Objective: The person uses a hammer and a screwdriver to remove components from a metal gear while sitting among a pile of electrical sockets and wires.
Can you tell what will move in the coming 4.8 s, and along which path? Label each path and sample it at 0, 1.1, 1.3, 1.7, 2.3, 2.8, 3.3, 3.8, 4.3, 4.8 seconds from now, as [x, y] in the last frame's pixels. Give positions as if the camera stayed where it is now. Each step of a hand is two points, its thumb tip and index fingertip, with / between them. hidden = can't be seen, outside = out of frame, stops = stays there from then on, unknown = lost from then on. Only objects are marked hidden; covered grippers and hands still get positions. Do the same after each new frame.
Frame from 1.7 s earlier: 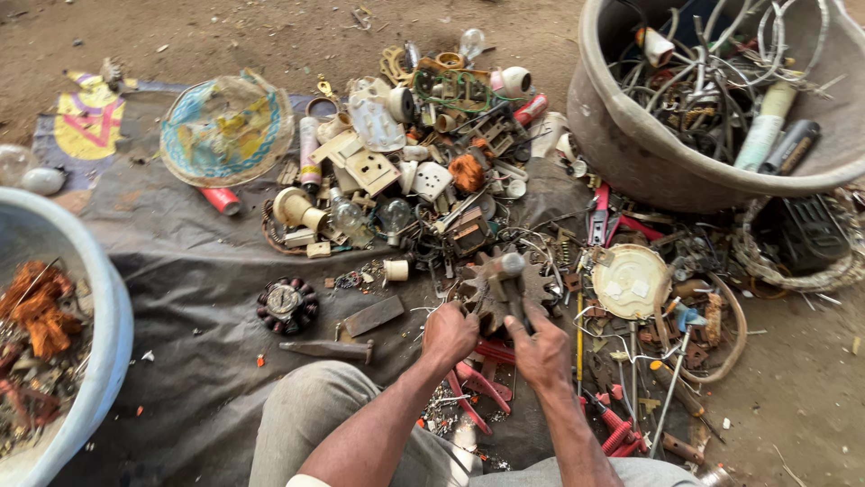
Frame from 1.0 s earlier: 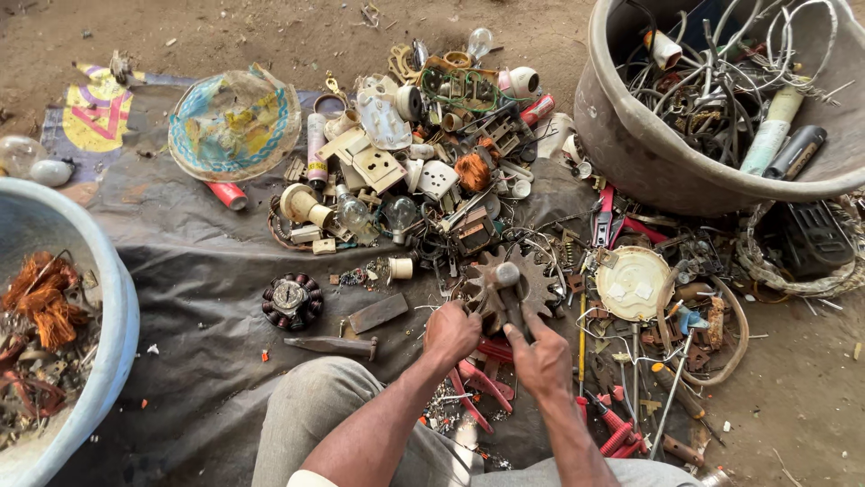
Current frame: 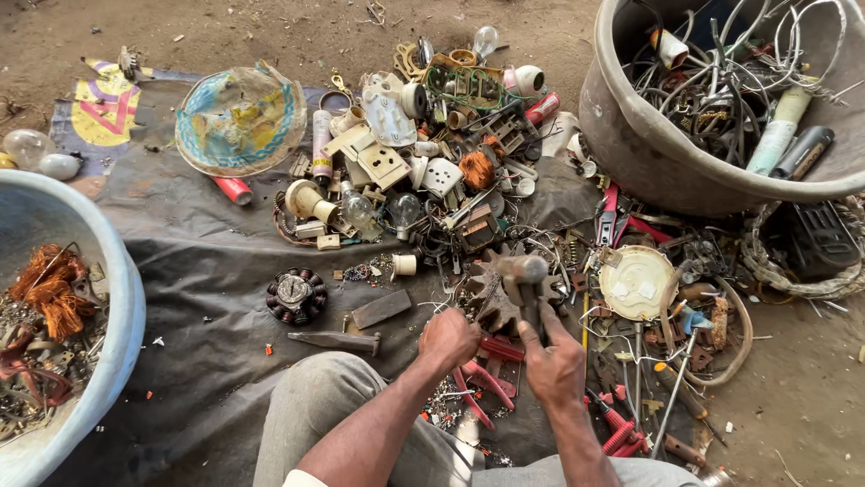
left hand: [470, 329]/[462, 334] [466, 341]/[457, 347] [469, 340]/[458, 350] [474, 348]/[455, 353] [463, 361]/[453, 355] [471, 320]/[453, 320] [479, 298]/[480, 307] [477, 310]/[472, 316] [475, 309]/[468, 317] [476, 314]/[466, 324]
right hand: [523, 324]/[540, 300] [521, 328]/[536, 308] [523, 330]/[531, 308] [520, 331]/[530, 308] [517, 327]/[532, 303] [521, 324]/[525, 308] [517, 324]/[523, 305] [516, 323]/[531, 303] [517, 325]/[524, 303] [512, 332]/[520, 312]

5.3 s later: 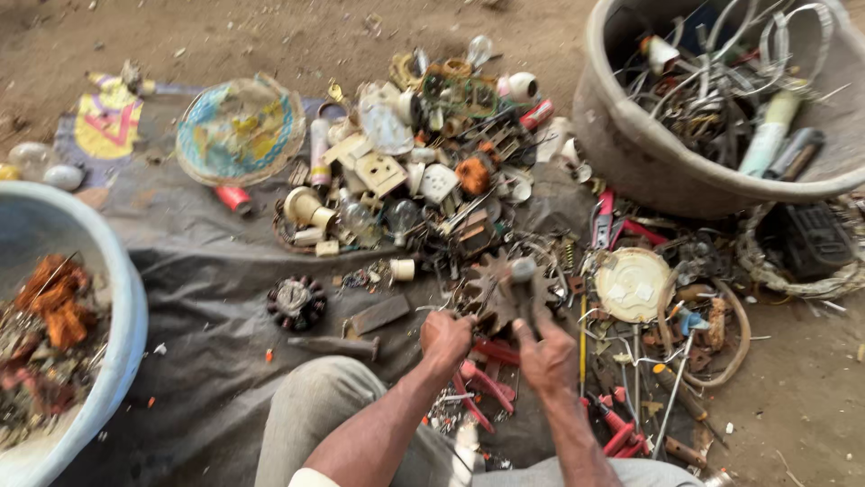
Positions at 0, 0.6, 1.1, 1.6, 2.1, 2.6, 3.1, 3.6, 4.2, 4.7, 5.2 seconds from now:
left hand: [475, 316]/[463, 325] [471, 320]/[461, 334] [462, 324]/[457, 333] [461, 325]/[453, 337] [459, 328]/[454, 338] [454, 329]/[450, 340] [489, 299]/[482, 313] [483, 294]/[481, 313] [483, 298]/[481, 304] stops

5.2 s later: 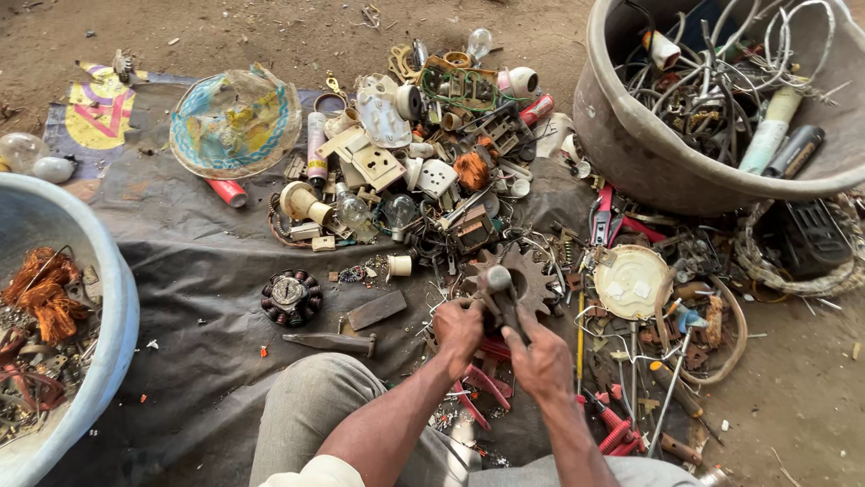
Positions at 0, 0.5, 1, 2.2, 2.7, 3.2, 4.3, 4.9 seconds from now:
metal-handled hammer: [512, 315] [525, 305] [534, 305] [516, 308] [526, 302] [537, 301] stops
left hand: [480, 301]/[478, 302] [476, 307]/[478, 304] [477, 312]/[478, 313] [470, 320]/[473, 320] [475, 318]/[469, 331] [476, 322]/[470, 334] stops
right hand: [509, 332]/[521, 306] [522, 325]/[530, 301] [524, 323]/[534, 299] [515, 327]/[523, 304] [519, 312]/[532, 291] [533, 313]/[541, 289] [522, 318]/[532, 297] [531, 324]/[540, 302]

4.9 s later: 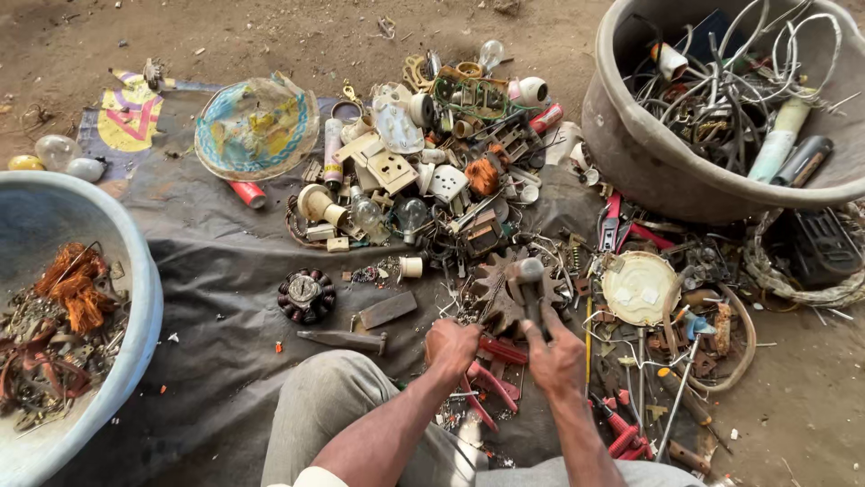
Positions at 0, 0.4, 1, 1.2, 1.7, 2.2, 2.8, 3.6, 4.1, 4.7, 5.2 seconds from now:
bunch of small metal scraps and wires: [481, 321] [477, 322] [478, 324] [472, 324] [478, 301] [461, 294] [473, 302] [480, 305] [481, 306] [475, 308] [467, 301]
left hand: [472, 330]/[468, 343] [473, 336]/[468, 343] [470, 340]/[470, 349] [471, 343]/[467, 353] [483, 305]/[486, 314] [469, 306]/[480, 312] [477, 308]/[476, 313] [478, 310]/[472, 317] [474, 310]/[473, 317] [472, 317]/[467, 325] [461, 313]/[458, 315]
right hand: [531, 330]/[541, 308] [530, 328]/[536, 311] [522, 327]/[534, 308] [528, 327]/[537, 307] [518, 325]/[521, 308] [517, 325]/[529, 309] [533, 327]/[544, 307] [528, 316]/[539, 294] [531, 324]/[540, 303] [517, 313]/[530, 291] [517, 313]/[532, 292]

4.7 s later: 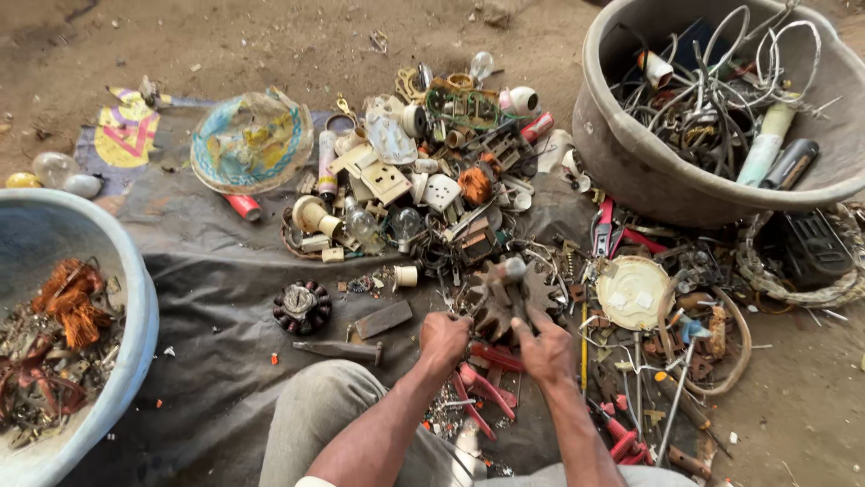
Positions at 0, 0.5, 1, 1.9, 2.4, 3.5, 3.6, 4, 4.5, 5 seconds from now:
metal-handled hammer: [519, 310] [519, 312] [526, 308] [523, 296] [524, 298] [525, 300] [525, 299] [524, 297] [548, 337] [618, 388]
bunch of small metal scraps and wires: [472, 311] [463, 305] [451, 293] [479, 285] [479, 286] [481, 285] [481, 284] [481, 284] [469, 286] [486, 304]
left hand: [468, 320]/[464, 328] [457, 316]/[454, 319] [452, 301]/[439, 289] [473, 291]/[471, 291] [474, 293]/[468, 288] [470, 292]/[466, 288] [472, 292]/[468, 287] [471, 292]/[468, 288] [460, 279]/[464, 273] [523, 350]/[529, 345]
right hand: [513, 315]/[525, 293] [512, 316]/[527, 295] [521, 322]/[533, 307] [514, 313]/[527, 293] [523, 320]/[533, 301] [524, 319]/[534, 298] [523, 321]/[532, 296] [525, 321]/[535, 300] [524, 341]/[547, 328] [543, 314]/[509, 309]

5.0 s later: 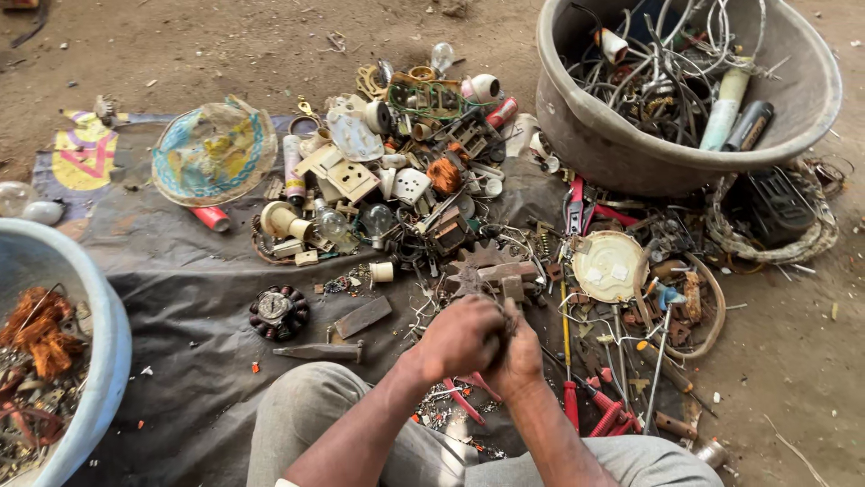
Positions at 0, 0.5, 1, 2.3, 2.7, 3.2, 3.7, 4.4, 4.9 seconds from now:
bunch of small metal scraps and wires: [458, 297] [478, 316] [478, 315] [462, 323] hidden hidden hidden hidden hidden
left hand: [494, 338]/[500, 332] [466, 294]/[465, 277] [454, 298]/[471, 282] [443, 283]/[480, 295] [264, 266]/[276, 276] [100, 256]/[127, 260] [373, 261]/[383, 268] [371, 245]/[369, 240] [462, 295]/[471, 295]
right hand: [513, 301]/[480, 299] [497, 307]/[484, 295] [501, 304]/[485, 288] [536, 289]/[510, 277] [543, 281]/[531, 273] [523, 286]/[517, 278] [452, 335]/[454, 319] [436, 268]/[445, 268] [474, 328]/[480, 316]

